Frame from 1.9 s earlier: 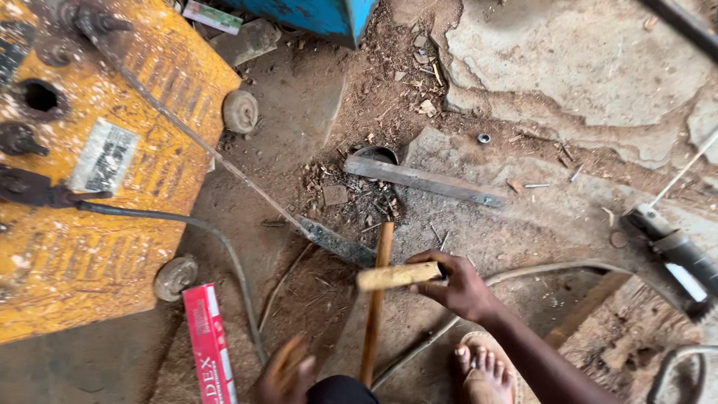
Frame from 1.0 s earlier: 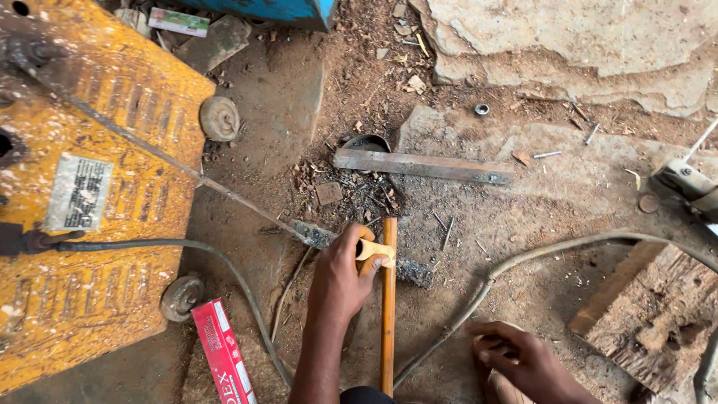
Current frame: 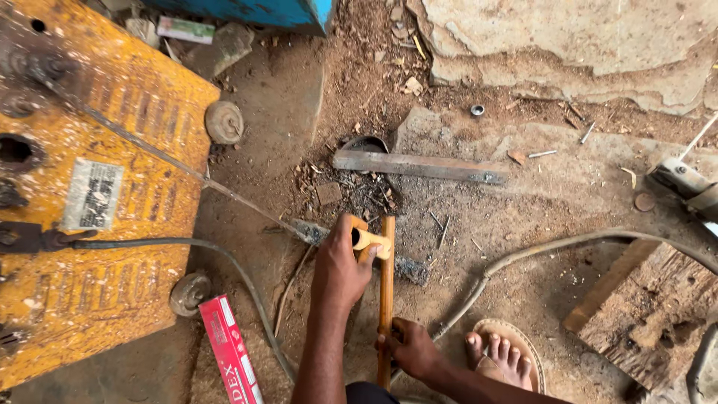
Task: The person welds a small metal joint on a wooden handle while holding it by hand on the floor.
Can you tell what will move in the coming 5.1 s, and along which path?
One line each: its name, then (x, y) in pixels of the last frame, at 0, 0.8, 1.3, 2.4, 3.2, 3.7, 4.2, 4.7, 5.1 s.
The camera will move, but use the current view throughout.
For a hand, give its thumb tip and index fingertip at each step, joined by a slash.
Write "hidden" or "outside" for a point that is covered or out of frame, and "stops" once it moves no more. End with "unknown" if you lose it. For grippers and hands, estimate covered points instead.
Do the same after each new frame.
short yellow metal tube: (370, 241) (358, 232) (349, 242) (360, 253) (360, 247) (367, 247) stops
left hand: (373, 248)/(353, 223) (366, 236)/(343, 212) (358, 239)/(333, 225) (367, 257)/(345, 241) (368, 256)/(348, 237) (375, 256)/(350, 228) (378, 255)/(357, 232) stops

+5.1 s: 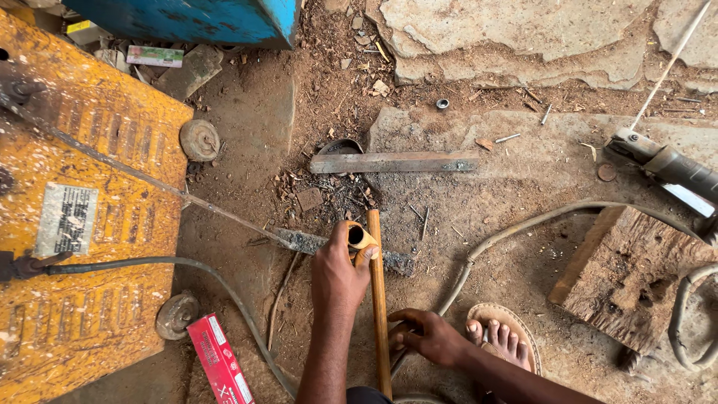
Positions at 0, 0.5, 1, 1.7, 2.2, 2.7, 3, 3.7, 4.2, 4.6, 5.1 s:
welding electrode holder with rod: (661, 162) (661, 162) (661, 162) (661, 162) (661, 162) (661, 162) (661, 151) (509, 281) (442, 339) (446, 328) (438, 331)
right hand: (399, 337)/(390, 322) (381, 337)/(375, 322) (380, 338)/(379, 333) (381, 340)/(381, 336) (382, 338)/(385, 335) (594, 210)/(606, 203) (647, 180)/(700, 151) (464, 341)/(472, 321) (462, 332)/(474, 313) stops

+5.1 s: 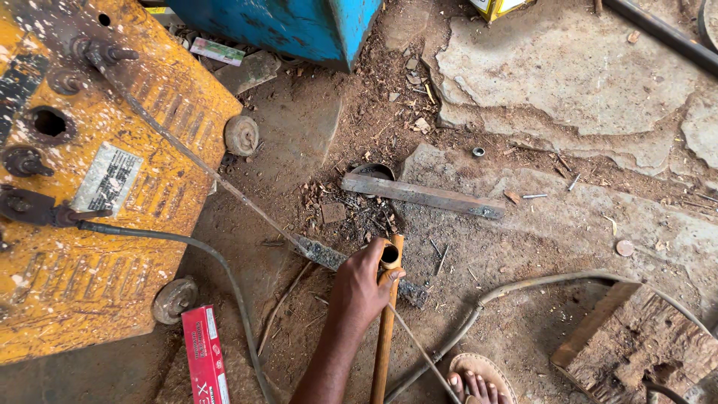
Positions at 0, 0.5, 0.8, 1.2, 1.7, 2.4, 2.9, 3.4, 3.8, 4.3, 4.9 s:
right hand: (456, 372)/(468, 353) (457, 372)/(467, 352) (459, 374)/(468, 353) (459, 378)/(467, 355) (462, 379)/(467, 355) (459, 379)/(468, 353) (462, 382)/(466, 355) (464, 381)/(458, 356) (458, 380)/(468, 360) (455, 375)/(468, 358) (449, 379)/(466, 367)

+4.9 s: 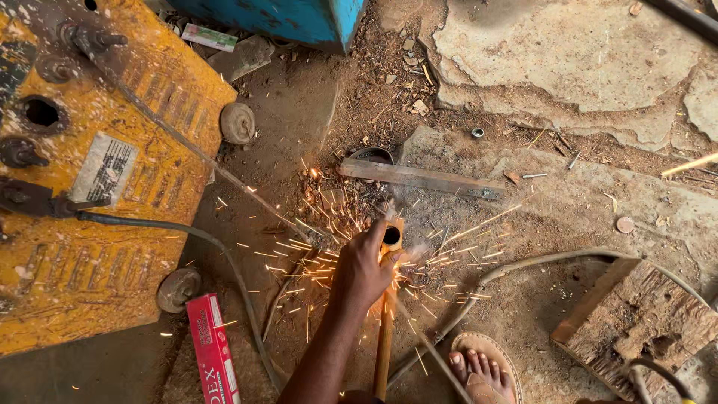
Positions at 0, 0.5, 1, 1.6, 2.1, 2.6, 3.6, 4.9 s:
short yellow metal tube: (392, 239) (378, 239) (378, 230) hidden hidden (379, 240) (381, 233) hidden
welding electrode holder with rod: (434, 353) (454, 281) (551, 340) (562, 320) outside (626, 371) (575, 299) (581, 305)
left hand: (396, 255)/(382, 225) (390, 251)/(378, 233) (362, 203)/(372, 204) (374, 211)/(386, 241) (363, 208)/(380, 235) (354, 205)/(369, 228) (349, 195)/(360, 220) (349, 198)/(359, 215)
right hand: (454, 361)/(470, 350) (457, 360)/(474, 343) (453, 366)/(473, 345) (457, 365)/(478, 338) (470, 381)/(495, 348) outside/(634, 333) (573, 356)/(595, 291) (579, 357)/(587, 299)

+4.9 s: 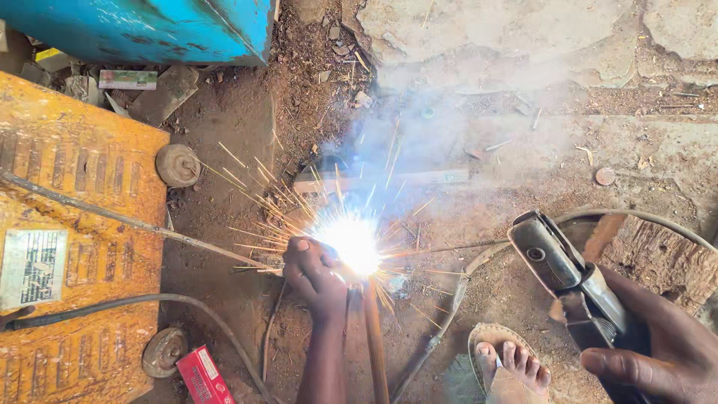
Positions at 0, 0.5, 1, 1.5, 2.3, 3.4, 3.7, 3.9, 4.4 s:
short yellow metal tube: hidden (347, 270) (344, 270) (340, 269) (327, 261) (343, 248) (339, 245) stops
long orange pipe handle: (372, 322) (372, 322) (372, 322) (372, 322) (376, 311) (395, 315) (391, 312) stops
welding electrode holder with rod: (579, 294) (586, 301) (579, 298) (628, 317) (614, 319) (588, 325) (596, 325) (584, 327) (539, 322)
left hand: (302, 243)/(319, 256) (302, 244)/(318, 259) (302, 242)/(317, 256) (296, 262)/(307, 252) (391, 356)/(384, 364) (406, 381)/(406, 395) (403, 381)/(399, 394) (399, 382)/(397, 392) (401, 382)/(395, 386)
right hand: (586, 359)/(584, 281) (598, 368)/(596, 292) (584, 363)/(581, 290) (603, 372)/(604, 305) (601, 328)/(599, 269) (591, 328)/(585, 273) (603, 332)/(597, 279) (590, 336)/(584, 285) (561, 332)/(556, 289)

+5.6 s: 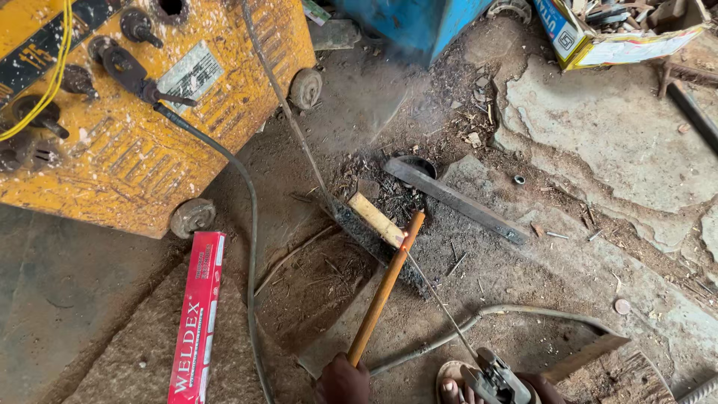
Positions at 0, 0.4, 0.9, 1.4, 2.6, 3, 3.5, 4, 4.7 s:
welding electrode holder with rod: (499, 383) (498, 379) (504, 379) (499, 381) (496, 379) (493, 378) (494, 381) (499, 379) (491, 369)
left hand: (357, 359)/(348, 363) (356, 359)/(342, 355) (358, 363)/(346, 359) (359, 356)/(340, 347) (356, 363)/(347, 362) stops
right hand: (506, 388)/(513, 360) (506, 389)/(512, 361) (505, 390)/(509, 363) (504, 390)/(501, 360) (500, 393)/(500, 365) (505, 395)/(498, 366) (505, 393)/(504, 361) stops

